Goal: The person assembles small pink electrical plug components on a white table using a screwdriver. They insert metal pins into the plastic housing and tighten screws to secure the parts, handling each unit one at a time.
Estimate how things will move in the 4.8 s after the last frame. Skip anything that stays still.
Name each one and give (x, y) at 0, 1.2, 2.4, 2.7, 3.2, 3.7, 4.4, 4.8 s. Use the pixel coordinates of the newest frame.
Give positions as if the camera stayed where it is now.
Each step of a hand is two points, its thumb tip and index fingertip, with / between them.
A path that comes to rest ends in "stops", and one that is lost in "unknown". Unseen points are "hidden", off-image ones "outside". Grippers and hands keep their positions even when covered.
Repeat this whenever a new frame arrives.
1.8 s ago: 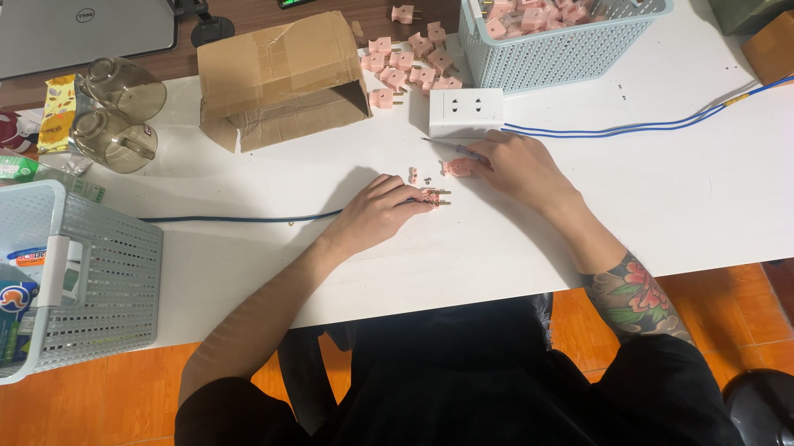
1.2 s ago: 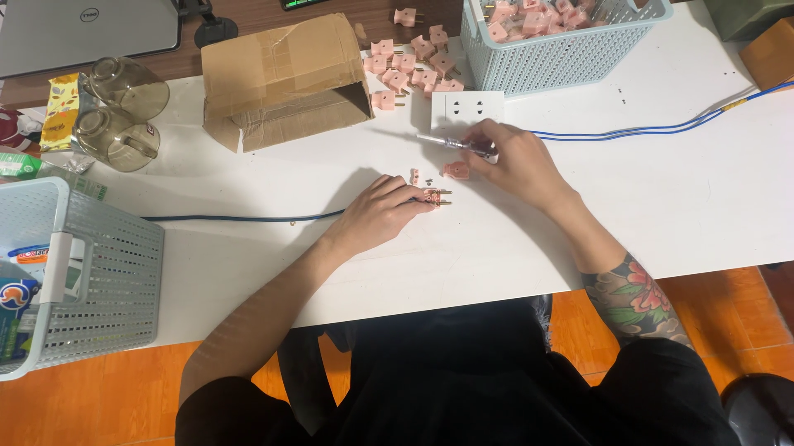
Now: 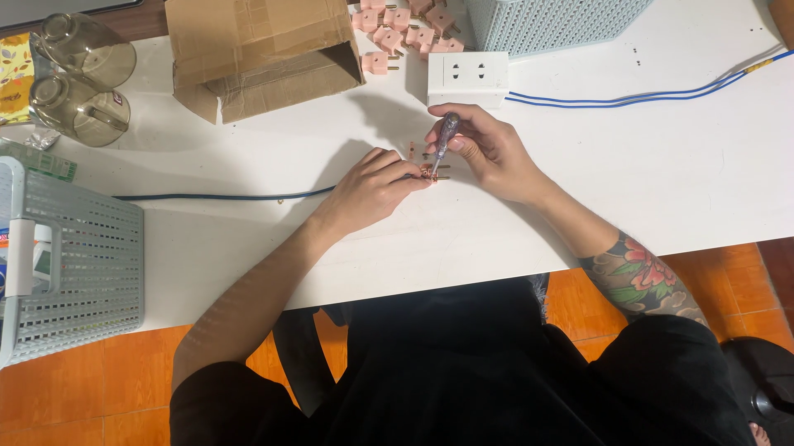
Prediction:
clear-handled screwdriver: (444, 138) (436, 158) (437, 158) (438, 155) (436, 157) (436, 156) stops
right hand: (447, 141)/(431, 110) (427, 165)/(419, 140) (432, 165)/(426, 142) (432, 163)/(426, 137) (436, 159)/(418, 136) (433, 161)/(427, 137) stops

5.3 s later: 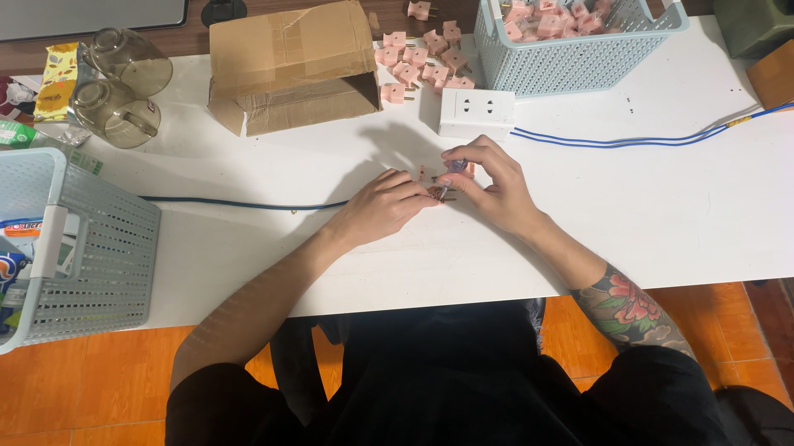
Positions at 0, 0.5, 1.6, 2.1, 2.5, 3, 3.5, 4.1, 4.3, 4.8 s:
clear-handled screwdriver: (453, 171) (450, 176) (450, 175) (448, 174) (446, 176) (449, 175) (465, 164) (487, 137) stops
left hand: (424, 202)/(432, 204) (424, 202)/(433, 204) (425, 201)/(433, 205) (424, 203)/(429, 206) (425, 202)/(431, 205) (425, 203)/(430, 206) (426, 201)/(434, 203) (410, 175)/(412, 153) (423, 186)/(423, 162) (422, 183)/(422, 163)
right hand: (445, 178)/(446, 155) (445, 179)/(438, 159) (445, 176)/(445, 159) (443, 180)/(438, 159) (441, 179)/(434, 160) (438, 180)/(435, 156) (470, 163)/(464, 129) (500, 128)/(500, 97) (499, 129)/(498, 96) (494, 131)/(492, 101)

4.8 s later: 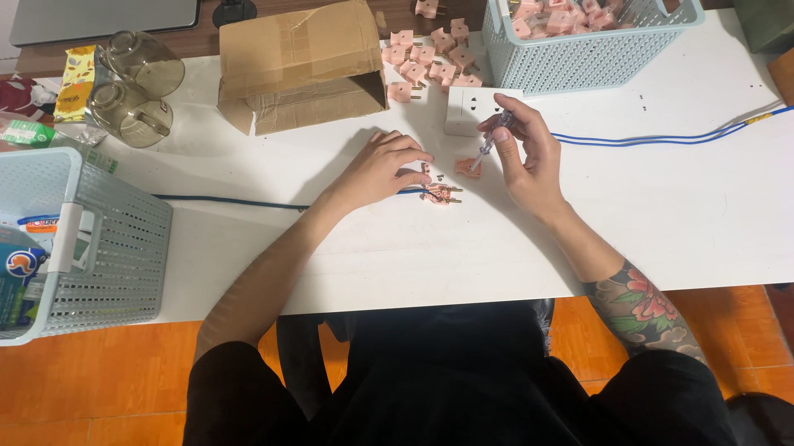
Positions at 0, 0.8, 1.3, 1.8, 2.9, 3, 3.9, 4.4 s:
clear-handled screwdriver: (490, 139) (484, 143) (484, 143) (481, 144) (461, 165) (460, 165) (453, 169) (453, 173)
small pink cable clamp: (426, 170) (430, 184) (433, 193) (431, 194) (429, 189) (428, 189) (424, 189) hidden
left hand: (429, 182)/(429, 162) (450, 204)/(451, 187) (445, 207)/(443, 190) (445, 208)/(442, 194) (445, 206)/(438, 194) stops
right hand: (500, 130)/(499, 99) (495, 131)/(493, 99) (492, 134)/(489, 102) (489, 138)/(485, 105) (464, 164)/(460, 140) (463, 165)/(460, 142) (453, 175)/(447, 154) (454, 174)/(439, 158)

